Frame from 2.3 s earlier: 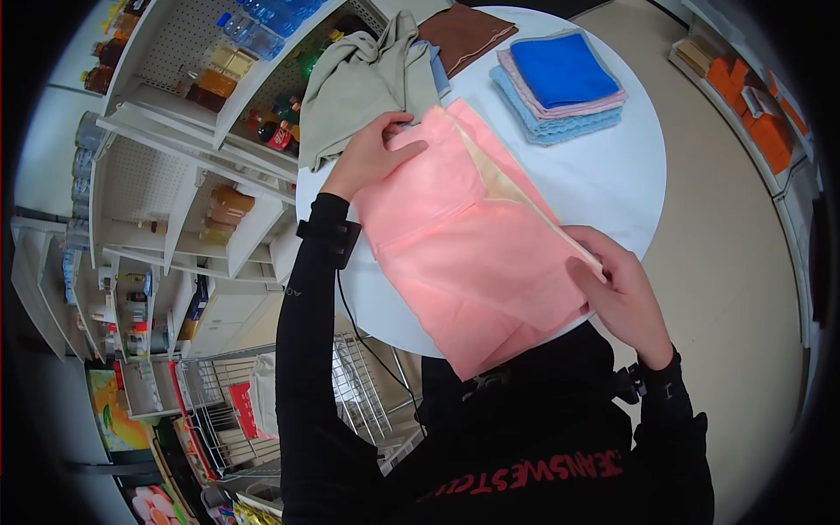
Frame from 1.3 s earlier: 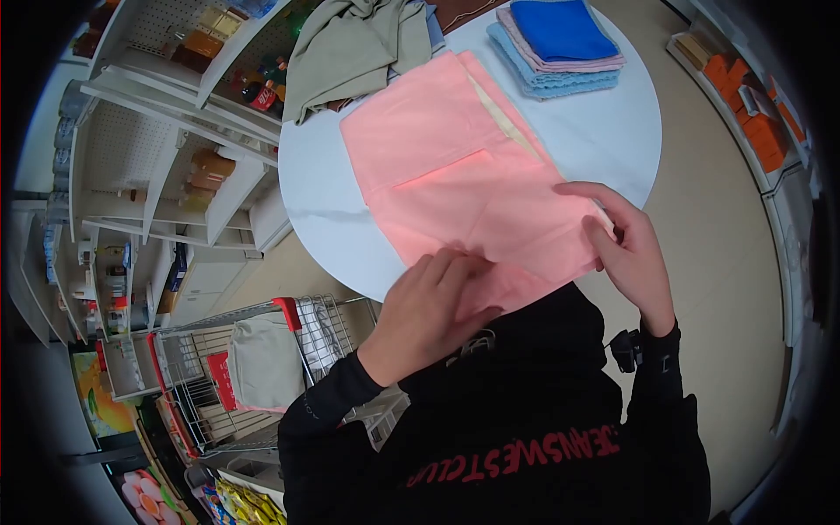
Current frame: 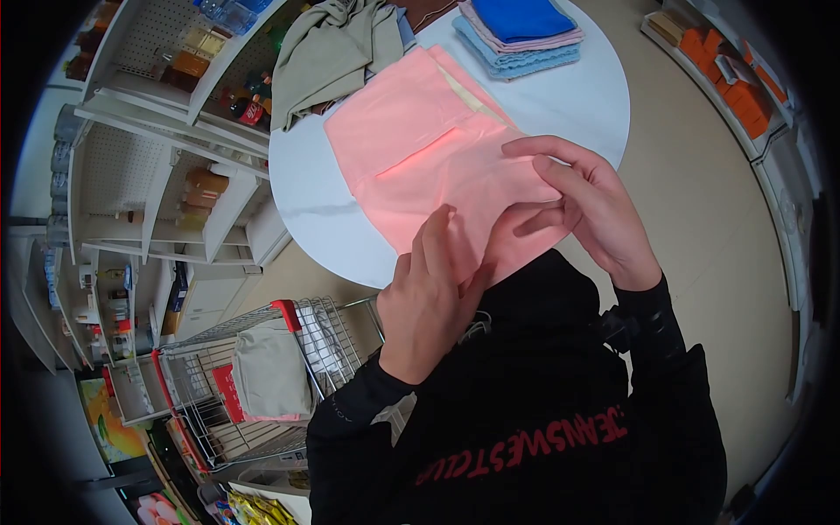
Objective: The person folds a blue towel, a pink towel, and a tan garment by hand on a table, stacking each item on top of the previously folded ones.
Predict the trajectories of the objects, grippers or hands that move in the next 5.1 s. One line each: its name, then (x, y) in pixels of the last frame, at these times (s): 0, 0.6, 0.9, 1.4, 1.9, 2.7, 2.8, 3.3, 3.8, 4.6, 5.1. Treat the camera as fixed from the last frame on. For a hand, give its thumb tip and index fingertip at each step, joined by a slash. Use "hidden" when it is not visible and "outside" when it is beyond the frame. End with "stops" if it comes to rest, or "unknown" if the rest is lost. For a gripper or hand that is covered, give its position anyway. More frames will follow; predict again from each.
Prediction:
pink cloth: (444, 171) (449, 173) (451, 174) (438, 172) (428, 173) (405, 182) (414, 184) (431, 186) (439, 176) (447, 172) (446, 204)
left hand: (471, 268)/(444, 213) (448, 292)/(453, 247) (445, 302)/(455, 266) (473, 313)/(477, 259) (440, 300)/(459, 259) (434, 291)/(447, 251) (433, 289)/(439, 240) (391, 186)/(376, 134) (432, 126)/(424, 85) (415, 223)/(430, 166) (422, 312)/(439, 276)
right hand: (543, 152)/(508, 152) (576, 205)/(555, 200) (582, 210)/(565, 206) (508, 126)/(515, 122) (484, 115)/(508, 112) (483, 238)/(433, 197) (516, 271)/(465, 226) (564, 267)/(499, 238) (559, 259)/(499, 235) (576, 228)/(532, 209) (595, 242)/(562, 229)

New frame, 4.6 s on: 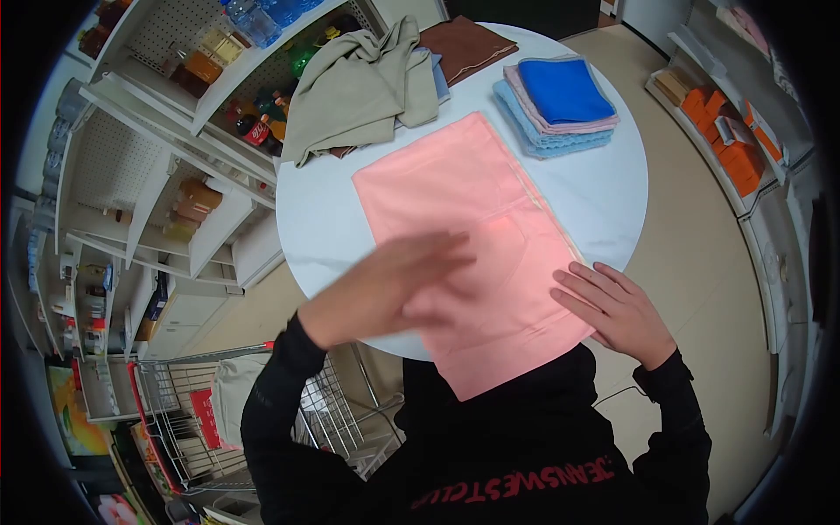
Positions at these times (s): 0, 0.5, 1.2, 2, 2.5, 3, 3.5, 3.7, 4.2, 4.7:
pink cloth: (475, 249) (478, 288) (479, 262) (479, 260) (473, 257) (491, 268) (505, 287) (501, 307) (502, 292) (506, 278)
left hand: (448, 305)/(470, 251) (440, 384)/(463, 355) (401, 269)/(391, 271) (472, 325)/(442, 256) (445, 345)/(449, 315) (451, 344)/(463, 312) (448, 357)/(472, 333) (446, 370)/(466, 348) (460, 330)/(453, 313) (459, 276)/(448, 285)
right hand: (588, 313)/(554, 295) (609, 333)/(583, 322) (537, 206)/(530, 147) (538, 298)/(516, 243) (538, 326)/(513, 277) (520, 327)/(488, 306) (535, 340)/(505, 328) (535, 358)/(513, 345) (548, 338)/(532, 302) (562, 262)/(555, 224)

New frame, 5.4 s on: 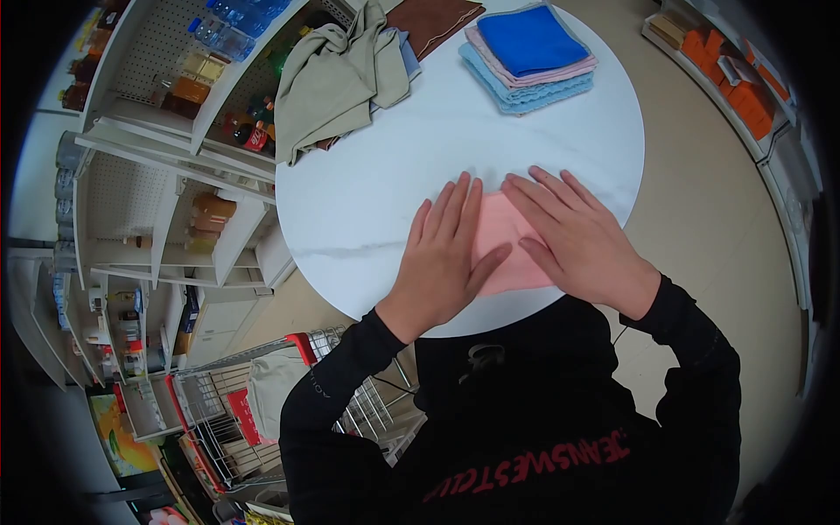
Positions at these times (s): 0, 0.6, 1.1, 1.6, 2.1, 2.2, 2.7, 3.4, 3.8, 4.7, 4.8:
pink cloth: (507, 239) (495, 261) (439, 181) (460, 159) (463, 114) (468, 111) (491, 84) (482, 78) (469, 84) stops
tan garment: (339, 81) (339, 81) (339, 81) (339, 81) (339, 81) (339, 81) (339, 81) (339, 81) (338, 80) (377, 177) (381, 179)
left hand: (498, 249)/(475, 183) (461, 272)/(455, 224) (384, 156)/(378, 131) (405, 156)/(391, 139) (466, 163)/(438, 110) (473, 159)/(446, 106) (499, 100)/(478, 43) (491, 129)/(482, 75) (321, 102)/(315, 101) (365, 306)/(361, 250) (321, 252)/(279, 185)
right hand: (535, 237)/(516, 182) (530, 248)/(510, 193) (477, 167)/(468, 139) (496, 156)/(492, 115) (544, 166)/(511, 132) (546, 163)/(512, 129) (561, 141)/(528, 105) (566, 141)/(527, 115) (578, 133)/(540, 107) (384, 185)/(382, 175) (381, 220)/(372, 211)

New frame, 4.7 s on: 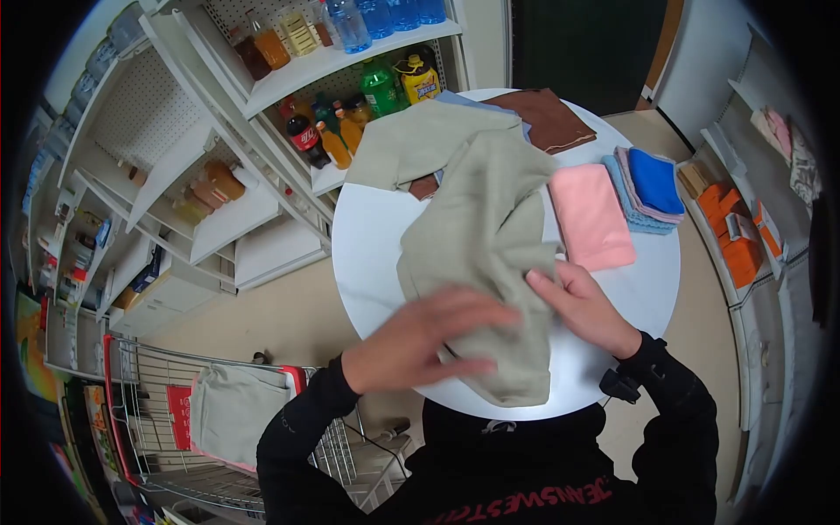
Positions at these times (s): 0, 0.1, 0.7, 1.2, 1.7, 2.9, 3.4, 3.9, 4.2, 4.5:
tan garment: (480, 256) (493, 263) (474, 353) (476, 409) (459, 291) (347, 54) (469, 283) (502, 286) (499, 286) (547, 361)
left hand: (488, 389)/(512, 339) (500, 336)/(496, 255) (285, 329)/(301, 305) (125, 394)/(132, 367) (326, 327)/(273, 259) unknown
right hand: (530, 282)/(512, 266) (525, 314)/(505, 299) (649, 307)/(633, 280) (755, 272)/(747, 230) (579, 290)/(599, 147) unknown

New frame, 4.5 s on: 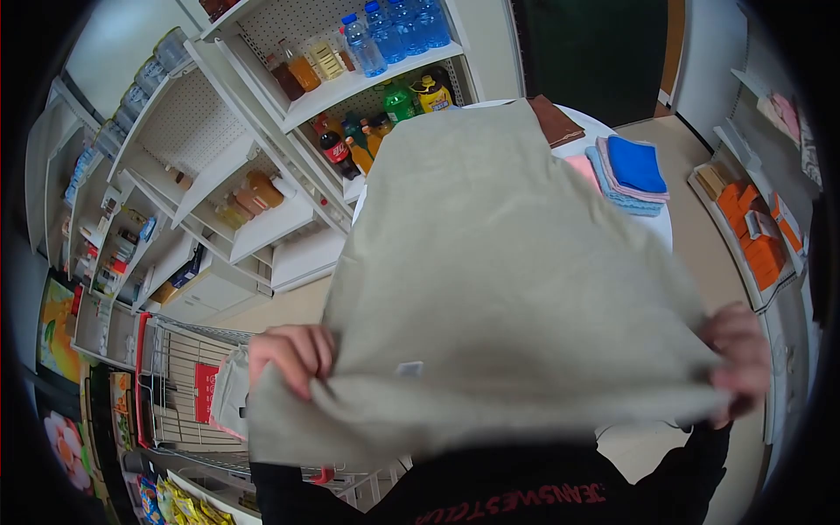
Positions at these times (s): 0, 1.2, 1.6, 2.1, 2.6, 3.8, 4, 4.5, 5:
tan garment: (492, 295) (468, 344) (455, 321) (478, 278) (482, 276) (478, 268) (476, 270) (473, 280) (475, 270)
left hand: (310, 384)/(316, 377) outside (278, 433)/(309, 404) (351, 248)/(349, 246) (366, 243)/(359, 235) (370, 281)/(374, 273) (360, 270)/(358, 256) (360, 238)/(350, 233) (346, 260)/(335, 261)
right hand: (693, 372)/(695, 362) (744, 449)/(722, 456) (717, 306)/(705, 293) (548, 181)/(558, 178) (557, 171)/(566, 165) (566, 157)/(566, 156) (564, 156)/(565, 154) (547, 169)/(555, 163) (563, 149)/(562, 146)

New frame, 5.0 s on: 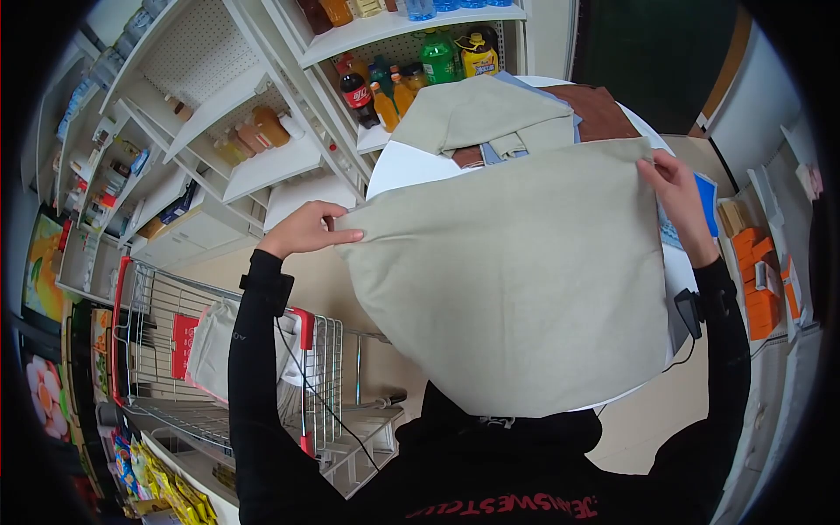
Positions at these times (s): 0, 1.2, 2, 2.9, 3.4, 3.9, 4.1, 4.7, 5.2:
tan garment: (514, 276) (592, 225) (533, 281) (535, 277) (521, 271) (509, 255) (519, 237) (639, 390) (619, 411)
left hand: (359, 232)/(345, 229) (213, 287)/(213, 248) (373, 286)/(360, 267) (352, 240)/(342, 223) (367, 205)/(371, 208) (323, 168)/(343, 171) (254, 162)/(284, 154) (50, 277)/(58, 241) (104, 253)/(102, 201)
right hand: (639, 163)/(633, 158) (785, 235)/(780, 202) (660, 315)/(664, 315) (640, 261)/(642, 252) (621, 194)/(623, 199) (638, 140)/(632, 140) (702, 136)/(684, 124) unknown

